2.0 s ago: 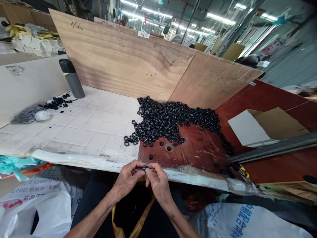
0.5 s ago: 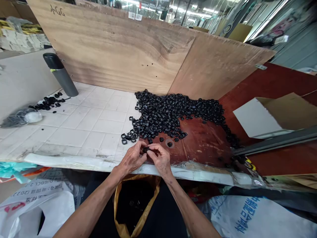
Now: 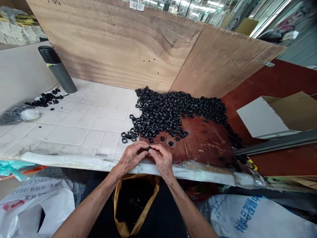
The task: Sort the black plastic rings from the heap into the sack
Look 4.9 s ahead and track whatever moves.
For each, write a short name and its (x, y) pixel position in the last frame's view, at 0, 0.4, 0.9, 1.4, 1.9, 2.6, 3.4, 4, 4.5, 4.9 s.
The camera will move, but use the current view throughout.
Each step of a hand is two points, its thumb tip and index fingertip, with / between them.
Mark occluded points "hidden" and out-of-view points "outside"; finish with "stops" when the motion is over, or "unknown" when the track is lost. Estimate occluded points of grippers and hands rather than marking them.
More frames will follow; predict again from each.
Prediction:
black plastic ring: (148, 149) (148, 150) (148, 148) (148, 149) (147, 149) (146, 149) (146, 149) (144, 165) hidden hidden
black plastic ring: hidden hidden hidden hidden hidden hidden hidden hidden (150, 143) (142, 144)
left hand: (147, 152)/(149, 148) (147, 152)/(150, 150) (148, 150)/(149, 148) (147, 151)/(149, 149) (147, 150)/(148, 149) (147, 152)/(147, 149) (146, 151)/(147, 149) (143, 167)/(145, 166) (136, 144)/(137, 143) (139, 147)/(142, 140)
right hand: (150, 150)/(150, 148) (151, 146)/(153, 156) (151, 150)/(150, 147) (151, 151)/(148, 148) (149, 152)/(147, 148) (150, 151)/(147, 150) (150, 151)/(149, 154) (147, 161)/(147, 165) (149, 144)/(148, 141) (146, 146)/(144, 142)

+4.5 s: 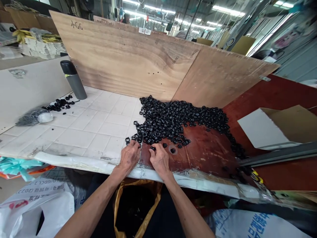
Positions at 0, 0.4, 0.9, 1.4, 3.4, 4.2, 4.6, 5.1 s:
black plastic ring: (153, 149) (145, 149) (145, 150) (145, 151) (143, 159) (142, 176) hidden hidden
left hand: (139, 149)/(141, 149) (142, 152)/(145, 146) (144, 153)/(146, 148) (145, 154)/(146, 150) (145, 162)/(145, 157) (142, 181)/(143, 175) (134, 189)/(145, 182) (125, 146)/(121, 138)

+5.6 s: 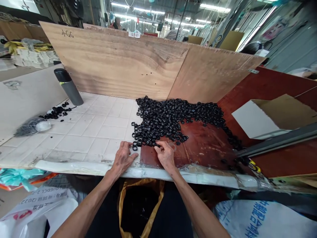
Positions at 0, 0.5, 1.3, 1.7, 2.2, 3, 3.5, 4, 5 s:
black plastic ring: (135, 148) (139, 151) (143, 149) (143, 151) (141, 150) (142, 150) (141, 150) (142, 152) (139, 161)
left hand: (135, 152)/(133, 145) (138, 153)/(140, 148) (143, 153)/(142, 149) (142, 154)/(143, 149) (142, 153)/(142, 150) (142, 153)/(143, 150) (142, 154)/(142, 150) (142, 154)/(144, 150) (140, 164)/(141, 160)
right hand: (157, 148)/(155, 145) (145, 152)/(143, 149) (146, 152)/(145, 148) (145, 150)/(144, 151) (145, 152)/(141, 151) (144, 151)/(144, 154) (146, 152)/(143, 151) (146, 150)/(145, 145) (144, 158)/(143, 161)

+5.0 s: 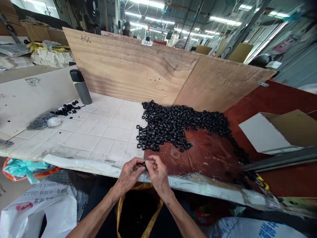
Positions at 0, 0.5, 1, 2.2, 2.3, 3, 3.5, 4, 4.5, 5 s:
black plastic ring: hidden hidden hidden (149, 154) (149, 153) (148, 154) (147, 152) (147, 153) (146, 152) (145, 161)
left hand: (144, 167)/(145, 163) (145, 171)/(146, 169) (143, 166)/(142, 163) (148, 158)/(150, 151) (148, 157)/(150, 151) (147, 155)/(150, 152) (147, 154)/(147, 151) (147, 156)/(149, 153) (146, 154)/(147, 151) (144, 174)/(152, 170)
right hand: (148, 161)/(147, 164) (146, 171)/(145, 169) (156, 161)/(157, 160) (153, 155)/(150, 152) (153, 156)/(150, 153) (150, 152)/(150, 157) (149, 155)/(147, 152) (151, 151)/(149, 161) (149, 154)/(149, 156) (149, 165)/(150, 174)

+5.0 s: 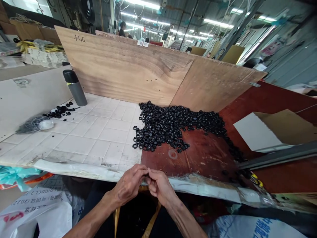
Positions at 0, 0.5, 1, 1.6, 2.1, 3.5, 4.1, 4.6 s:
black plastic ring: (143, 163) (142, 173) (143, 181) hidden hidden hidden hidden hidden
black plastic ring: hidden (135, 146) (135, 146) (135, 146) (142, 151) (146, 153) (144, 153) (146, 164)
left hand: (142, 177)/(150, 173) (142, 177)/(141, 173) (143, 184)/(144, 181) (135, 154)/(133, 151) (141, 154)/(141, 150) (145, 158)/(145, 154) (144, 156)/(144, 152) (143, 167)/(146, 163)
right hand: (147, 167)/(148, 177) (144, 179)/(143, 177) (144, 183)/(145, 185) (153, 157)/(154, 155) (150, 153)/(150, 150) (147, 155)/(146, 149) (146, 157)/(146, 161) (147, 161)/(147, 165)

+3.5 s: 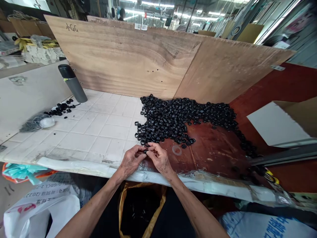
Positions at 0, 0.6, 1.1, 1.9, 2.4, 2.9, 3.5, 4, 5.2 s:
black plastic ring: (146, 150) (144, 151) (146, 162) hidden hidden hidden hidden hidden hidden
left hand: (146, 154)/(146, 150) (145, 153)/(145, 149) (144, 165)/(147, 160) (141, 151)/(143, 147) (141, 154)/(144, 151) (143, 155)/(146, 150) (141, 153)/(141, 149) (144, 154)/(145, 149) (141, 158)/(143, 154)
right hand: (148, 151)/(147, 145) (147, 153)/(147, 157) (148, 158)/(148, 162) (152, 150)/(151, 148) (164, 147)/(162, 142) (154, 146)/(154, 144) (156, 147)/(155, 144) (149, 152)/(148, 150) unknown

